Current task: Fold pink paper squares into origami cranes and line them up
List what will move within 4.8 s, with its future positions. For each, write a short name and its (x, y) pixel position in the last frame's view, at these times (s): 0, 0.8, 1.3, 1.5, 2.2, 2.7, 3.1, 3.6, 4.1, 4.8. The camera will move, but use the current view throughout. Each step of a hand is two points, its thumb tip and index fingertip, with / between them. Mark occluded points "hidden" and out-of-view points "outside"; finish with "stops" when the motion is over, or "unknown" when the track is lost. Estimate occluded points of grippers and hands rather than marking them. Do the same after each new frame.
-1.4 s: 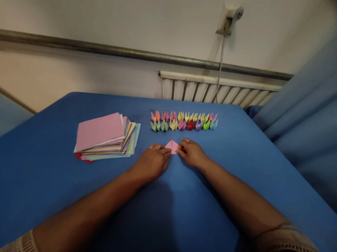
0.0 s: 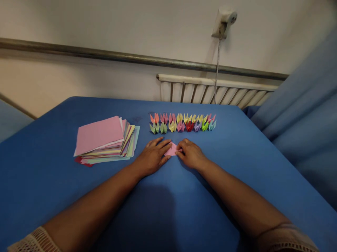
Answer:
folded pink origami paper: (171, 149) (169, 149) (171, 151) (172, 151) (176, 149) (178, 154) (169, 145) stops
left hand: (170, 157)/(174, 144) (166, 146)/(164, 137) (170, 153)/(170, 140) (172, 153)/(170, 152) (173, 151)/(173, 147) (172, 153)/(175, 144) (167, 146)/(167, 139) stops
right hand: (177, 152)/(177, 150) (180, 153)/(174, 154) (179, 153)/(178, 156) (180, 146)/(179, 148) (178, 143)/(177, 144) (176, 143)/(177, 141) (178, 146)/(177, 136) (176, 148)/(176, 138) (177, 146)/(175, 140) (178, 142)/(174, 143)

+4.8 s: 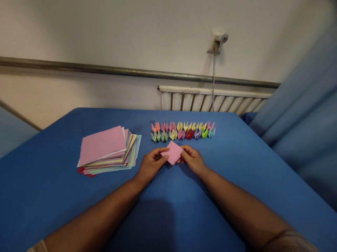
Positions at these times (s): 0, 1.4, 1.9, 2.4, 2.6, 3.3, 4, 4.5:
folded pink origami paper: (173, 153) (172, 160) (173, 161) (173, 161) (175, 165) (174, 164) (173, 161) (168, 159)
left hand: (170, 156)/(169, 149) (166, 159)/(167, 155) (168, 156)/(165, 157) (169, 158)/(167, 151) (173, 163)/(171, 159) (177, 165)/(174, 162) (174, 160)/(174, 159) (169, 154)/(167, 154)
right hand: (179, 150)/(176, 151) (179, 160)/(173, 147) (180, 160)/(175, 159) (178, 157)/(180, 159) (178, 157)/(179, 158) (176, 157)/(180, 160) (173, 160)/(176, 161) (171, 165)/(172, 165)

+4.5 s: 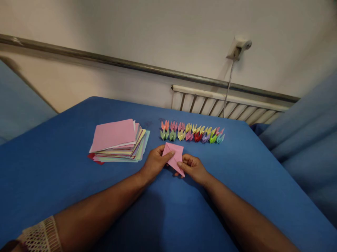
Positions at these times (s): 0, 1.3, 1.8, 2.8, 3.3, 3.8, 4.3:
folded pink origami paper: (174, 157) (178, 170) (181, 168) stops
left hand: (176, 152)/(174, 152) (181, 170)/(183, 165) (183, 168)/(181, 166) (181, 166)/(179, 169) stops
right hand: (177, 164)/(177, 164) (185, 161)/(187, 162) (196, 167)/(189, 165) (194, 173)/(186, 164) (194, 173)/(186, 164) (194, 170)/(187, 162) (193, 172)/(187, 165)

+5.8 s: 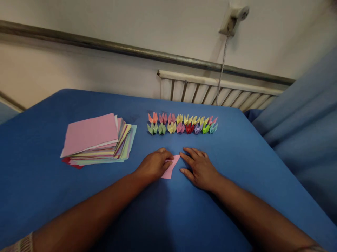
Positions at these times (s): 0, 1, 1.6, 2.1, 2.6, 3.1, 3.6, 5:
folded pink origami paper: (170, 166) (166, 165) (165, 164) (164, 161) (163, 158) (167, 157) (172, 158) (174, 156)
left hand: (171, 162)/(174, 161) (164, 178)/(171, 171) (160, 166)/(168, 162) (165, 161)/(166, 161) (166, 159)/(162, 157) (164, 156)/(160, 148) (165, 174)/(175, 163) (168, 170)/(177, 164)
right hand: (182, 170)/(179, 154) (173, 180)/(174, 158) (173, 166)/(167, 160) (173, 163)/(178, 145) (170, 161)/(174, 161) (173, 158)/(176, 155) (180, 158)/(181, 147) (182, 163)/(186, 164)

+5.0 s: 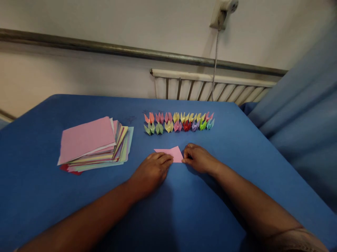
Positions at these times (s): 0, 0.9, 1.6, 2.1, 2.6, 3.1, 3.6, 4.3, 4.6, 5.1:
folded pink origami paper: (173, 155) (172, 153) (172, 153) (172, 154) (170, 157) (173, 157) (172, 157) (170, 157) (171, 161) (173, 168)
left hand: (168, 169)/(176, 163) (167, 170)/(177, 162) (168, 166)/(176, 161) (168, 168)/(177, 159) (166, 165)/(173, 154) (168, 164)/(175, 158) (167, 164)/(175, 158) (167, 165)/(172, 155) (167, 164)/(169, 164) (167, 173)/(172, 167)
right hand: (182, 161)/(186, 161) (179, 161)/(181, 148) (175, 160)/(174, 141) (176, 155)/(178, 154) (177, 160)/(174, 158) (183, 157)/(183, 158) (178, 159)/(182, 143) (178, 158)/(175, 156) (175, 159)/(173, 160) (175, 174)/(173, 165)

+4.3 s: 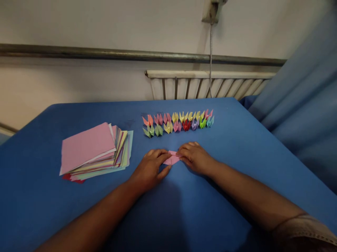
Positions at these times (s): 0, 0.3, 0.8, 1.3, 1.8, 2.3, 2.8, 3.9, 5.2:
folded pink origami paper: (172, 158) (173, 162) (176, 169) stops
left hand: (169, 167)/(173, 156) (169, 165)/(171, 166) (169, 174)/(174, 168) (176, 174)/(177, 171) (173, 167)/(173, 169) (170, 166)/(175, 162) (168, 175)/(175, 172) (170, 174)/(173, 173) (173, 166)/(170, 160)
right hand: (180, 158)/(177, 156) (177, 160)/(176, 161) (178, 174)/(176, 166) (178, 173)/(177, 170) (179, 166)/(180, 167) (181, 166)/(183, 161) (180, 166)/(182, 150) (177, 165)/(169, 150) (176, 166)/(173, 154)

